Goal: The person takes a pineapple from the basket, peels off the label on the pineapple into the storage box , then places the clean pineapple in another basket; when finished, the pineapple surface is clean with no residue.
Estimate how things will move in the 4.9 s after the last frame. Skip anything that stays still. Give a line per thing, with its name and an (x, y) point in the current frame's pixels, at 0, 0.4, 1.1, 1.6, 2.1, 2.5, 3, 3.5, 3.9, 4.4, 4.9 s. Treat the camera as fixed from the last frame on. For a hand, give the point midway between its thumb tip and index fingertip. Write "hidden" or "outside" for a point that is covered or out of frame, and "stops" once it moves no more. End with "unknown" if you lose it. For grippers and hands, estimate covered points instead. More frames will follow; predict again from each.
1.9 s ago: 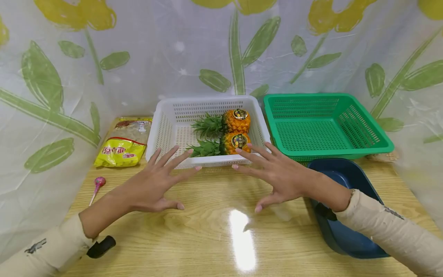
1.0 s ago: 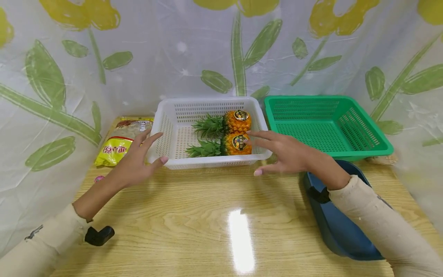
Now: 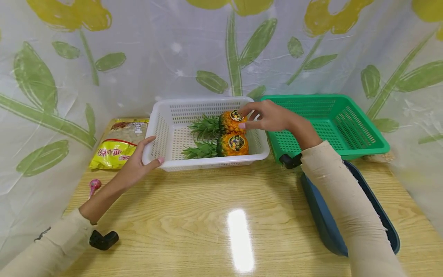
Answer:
round black and gold label: (237, 115) (237, 115) (237, 115) (237, 115) (237, 115) (237, 115) (237, 115) (237, 115) (237, 115) (231, 111) (233, 104)
right hand: (234, 121) (229, 110) (224, 109) (221, 112) (219, 119) (219, 122) (221, 122) (221, 122) (222, 121) (223, 118) (223, 112)

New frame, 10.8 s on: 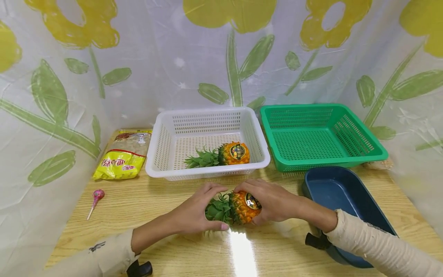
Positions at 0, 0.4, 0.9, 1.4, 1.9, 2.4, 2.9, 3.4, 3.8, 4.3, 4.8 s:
right hand: (237, 206) (236, 206) (237, 202) (239, 193) (242, 193) (243, 194) (243, 192) (245, 191) (245, 192) (246, 193) (250, 193)

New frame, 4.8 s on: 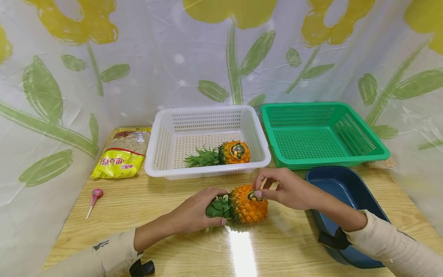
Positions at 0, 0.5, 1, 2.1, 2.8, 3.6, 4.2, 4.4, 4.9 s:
round black and gold label: (255, 196) (267, 195) (277, 194) (317, 188) (320, 186) (317, 191) stops
right hand: (250, 193) (261, 191) (270, 190) (312, 179) (315, 179) (308, 185) (310, 184) (312, 182) (308, 178)

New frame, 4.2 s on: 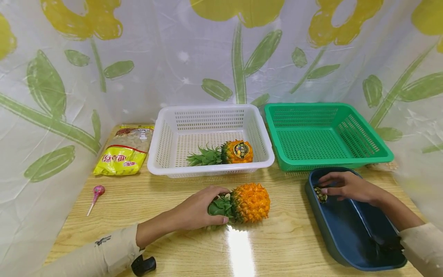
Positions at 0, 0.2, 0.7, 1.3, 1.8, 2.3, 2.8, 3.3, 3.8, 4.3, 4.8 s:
right hand: (313, 185) (315, 183) (312, 179) (288, 184) (268, 186) (248, 189) (238, 198) (235, 201) (236, 201) (237, 202) (241, 202)

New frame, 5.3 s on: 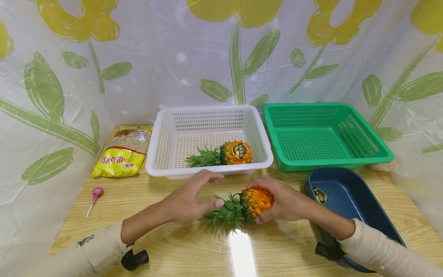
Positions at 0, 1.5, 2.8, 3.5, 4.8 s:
small pineapple with green crown: (246, 205) (268, 191) (302, 137) (317, 122) (312, 127)
left hand: (219, 188) (202, 170) (201, 173) stops
right hand: (245, 203) (266, 189) (297, 137) (312, 120) (307, 124)

